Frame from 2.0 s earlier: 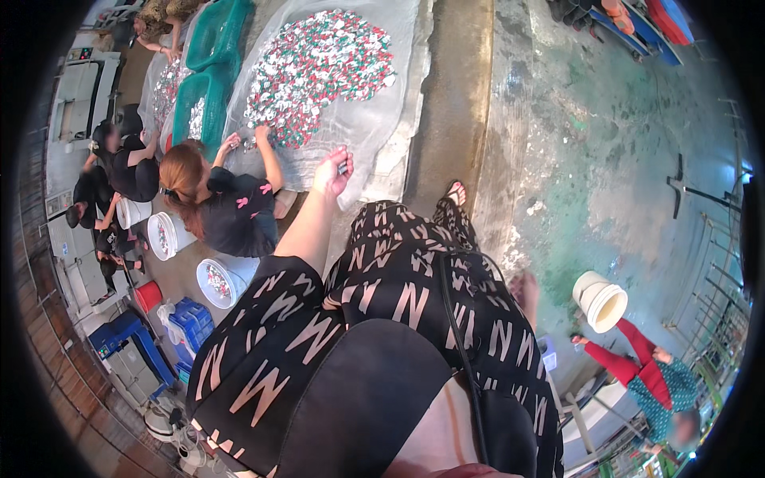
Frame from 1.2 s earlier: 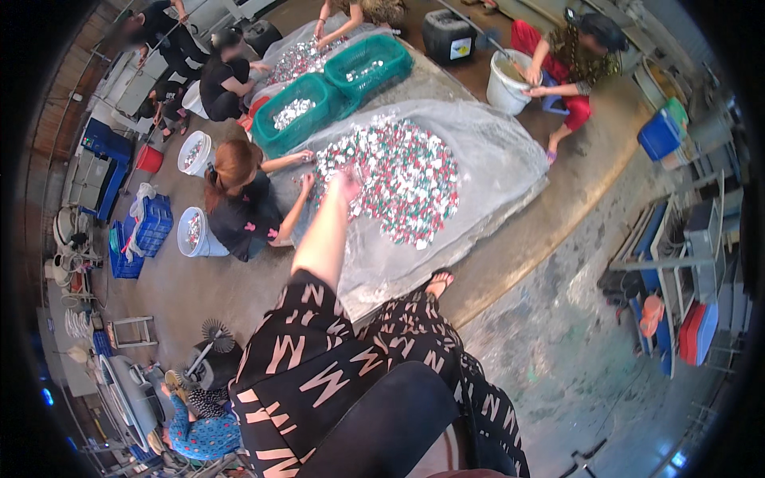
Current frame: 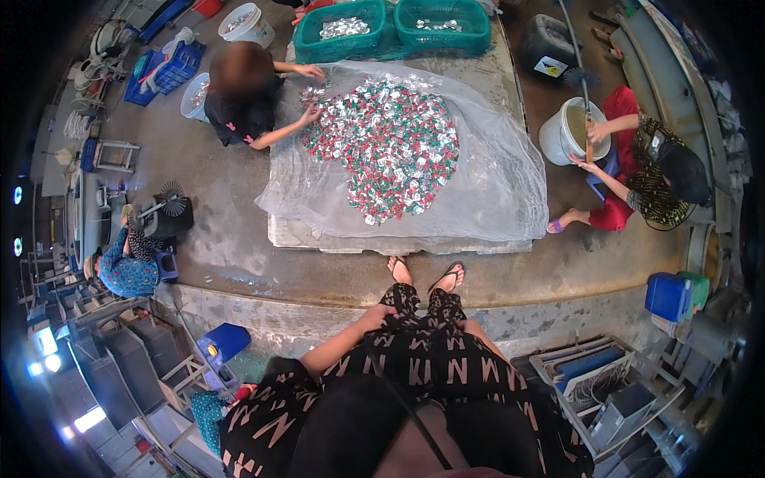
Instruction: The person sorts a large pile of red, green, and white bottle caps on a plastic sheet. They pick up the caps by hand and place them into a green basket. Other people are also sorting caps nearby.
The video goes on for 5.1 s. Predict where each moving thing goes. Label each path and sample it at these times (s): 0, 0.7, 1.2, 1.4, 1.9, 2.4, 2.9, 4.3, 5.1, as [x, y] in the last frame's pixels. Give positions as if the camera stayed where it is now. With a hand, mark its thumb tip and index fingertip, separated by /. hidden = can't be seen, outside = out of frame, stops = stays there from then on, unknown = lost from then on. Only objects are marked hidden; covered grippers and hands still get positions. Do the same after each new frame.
white mesh sheet: [406, 161] [406, 161] [406, 161] [406, 161] [406, 161] [406, 161] [403, 155] [467, 124] [467, 124]
left hand: [397, 324]/[395, 319] [360, 318]/[372, 308] [376, 309]/[373, 310] [392, 301]/[389, 304] [481, 274]/[476, 276] [521, 278]/[521, 285] [475, 182]/[472, 184] [463, 157]/[459, 150] [465, 137]/[462, 134]
right hand: [449, 330]/[456, 328] [449, 337]/[458, 344] [461, 319]/[466, 328] [475, 293]/[479, 308] [566, 243]/[561, 250] [595, 240]/[590, 242] [494, 155]/[484, 148] [490, 141]/[489, 136] [503, 136]/[507, 133]

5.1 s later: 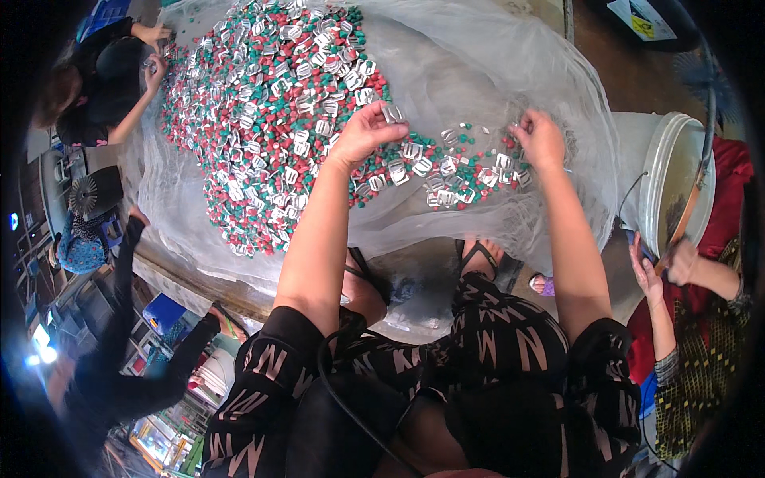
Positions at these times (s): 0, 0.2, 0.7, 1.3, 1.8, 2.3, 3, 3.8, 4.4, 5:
handful of silver buckles: [392, 116] [403, 133] [433, 136] [433, 138] [417, 133] [433, 149] [431, 150] [442, 161] [461, 168] [456, 149]
left hand: [402, 127]/[399, 117] [413, 144]/[401, 130] [433, 136]/[435, 119] [438, 144]/[441, 130] [431, 149]/[429, 138] [440, 162]/[436, 148] [431, 157]/[428, 149] [444, 173]/[442, 162] [464, 178]/[460, 164] [457, 136]/[454, 128]
right hand: [512, 129]/[524, 125] [524, 121]/[532, 128] [505, 108]/[516, 95] [571, 101]/[572, 101] [601, 105]/[600, 96] [496, 164]/[500, 154] [520, 158]/[529, 150] [539, 153]/[536, 133] [507, 169]/[513, 153] [492, 127]/[506, 133]

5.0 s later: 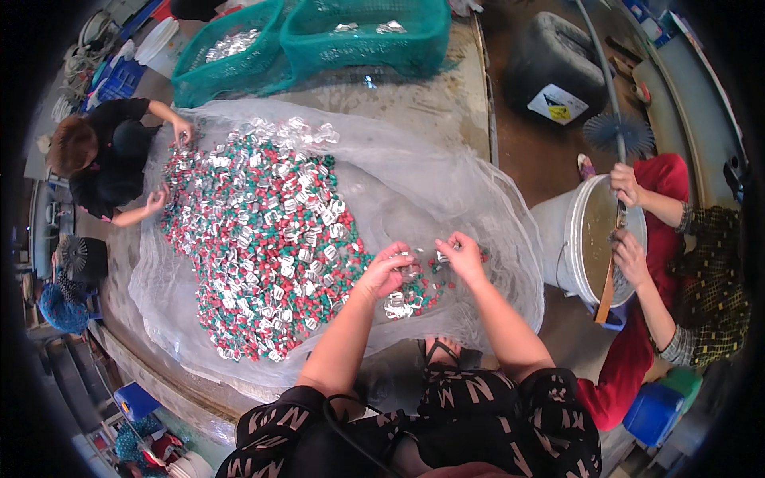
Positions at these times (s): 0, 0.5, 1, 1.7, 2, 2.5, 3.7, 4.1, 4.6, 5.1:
handful of silver buckles: [410, 268] [427, 245] [400, 238] [342, 16] hidden hidden hidden hidden hidden hidden
handful of silver buckles: hidden hidden hidden hidden hidden [347, 260] [332, 270] [335, 279] [322, 274] [338, 264]
left hand: [409, 257]/[406, 252] [433, 236]/[427, 234] [391, 223]/[397, 208] [296, 31]/[329, 34] [345, 171]/[350, 172] [361, 276]/[356, 263] [341, 279]/[337, 269] [342, 289]/[341, 280] [325, 286]/[323, 274] [349, 265]/[350, 259]
right hand: [437, 246]/[449, 249] [422, 231]/[413, 229] [404, 223]/[398, 215] [466, 219]/[464, 209] [440, 248]/[441, 242] [403, 291]/[404, 284] [401, 302]/[403, 292] [403, 310]/[395, 302] [429, 294]/[424, 285] [424, 303]/[423, 293]

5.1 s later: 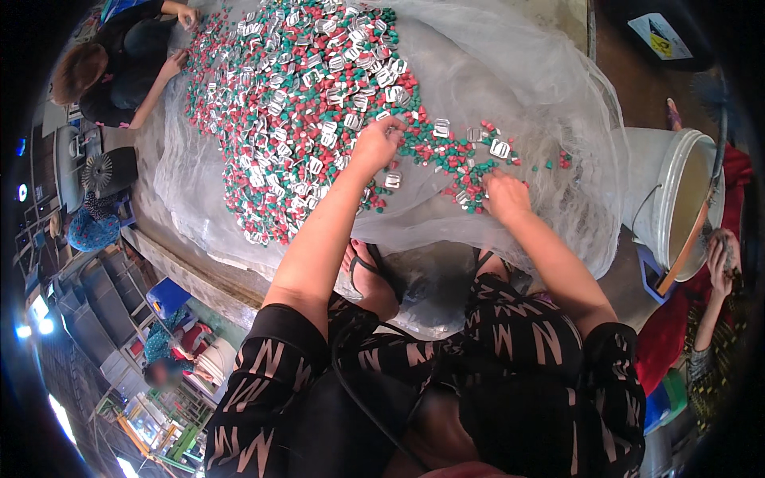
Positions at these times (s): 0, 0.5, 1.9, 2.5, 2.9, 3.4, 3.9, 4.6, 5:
handful of silver buckles: [392, 134] [403, 121] [450, 155] [445, 175] [457, 148] [438, 123] hidden hidden hidden
left hand: [405, 137]/[406, 131] [414, 136]/[406, 133] [464, 174]/[457, 163] [457, 197]/[441, 183] [446, 123]/[453, 123] [423, 102]/[441, 97] unknown
right hand: [487, 196]/[487, 184] [501, 151]/[508, 137] [492, 201]/[493, 190] [471, 166]/[478, 153] [471, 137]/[472, 123] [458, 146]/[460, 124] [488, 137]/[492, 128] [505, 117]/[512, 85] [450, 251]/[426, 227]

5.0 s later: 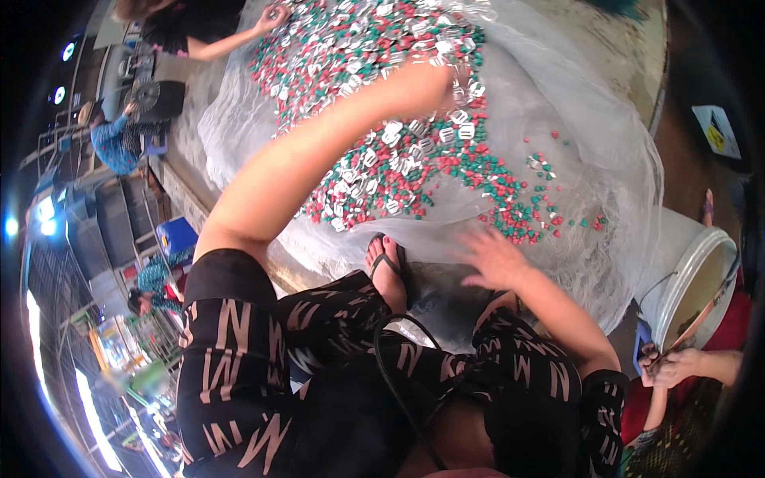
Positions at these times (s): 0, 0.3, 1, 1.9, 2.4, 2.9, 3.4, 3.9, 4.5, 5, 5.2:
white mesh sheet: [430, 131] [392, 146] [383, 147] [366, 155] stops
handful of silver buckles: hidden hidden hidden [420, 149] [423, 142] [424, 163] [431, 174] [439, 186] [420, 195] [408, 191] [384, 192]
left hand: [454, 104]/[452, 96] [372, 244]/[382, 238] [380, 210]/[357, 178] [421, 157]/[420, 147] [425, 150]/[427, 140] [426, 176]/[425, 164] [467, 166]/[478, 154] [436, 191]/[442, 179] [419, 203]/[421, 194] [408, 195]/[410, 186] [394, 205]/[391, 194]
right hand: [471, 275]/[456, 247] [486, 283]/[457, 258] [436, 290]/[426, 275] [464, 164]/[472, 152] [461, 173]/[470, 162] [489, 152]/[498, 150] [513, 168]/[516, 156] [527, 169]/[530, 168] [519, 191]/[532, 186] [452, 205]/[451, 187] [454, 209]/[456, 199]

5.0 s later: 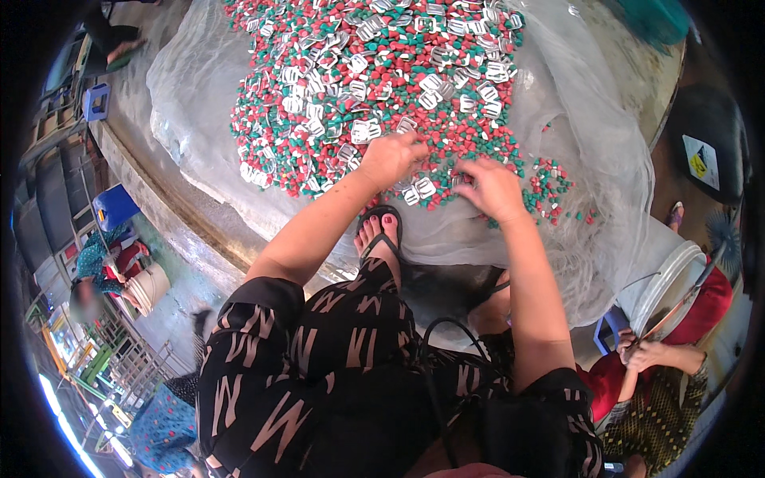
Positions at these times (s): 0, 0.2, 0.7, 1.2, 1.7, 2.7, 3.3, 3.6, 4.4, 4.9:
handful of silver buckles: [416, 161] [388, 159] [384, 184] [422, 155] [495, 98] hidden hidden hidden hidden hidden
left hand: [414, 165]/[419, 156] [398, 175]/[396, 163] [385, 195]/[384, 182] [437, 158]/[430, 137] [479, 69]/[505, 78] [384, 61]/[370, 38] [404, 172]/[404, 134] [313, 146]/[273, 135] [460, 64]/[462, 32] [364, 61]/[329, 36]
right hand: [467, 184]/[469, 165] [465, 188]/[470, 178] [430, 192]/[433, 179] [439, 139]/[436, 130] [507, 104]/[530, 83] [488, 146]/[495, 127] [519, 156]/[529, 133] [492, 152]/[501, 143] [542, 145]/[542, 139] [524, 155]/[526, 148]

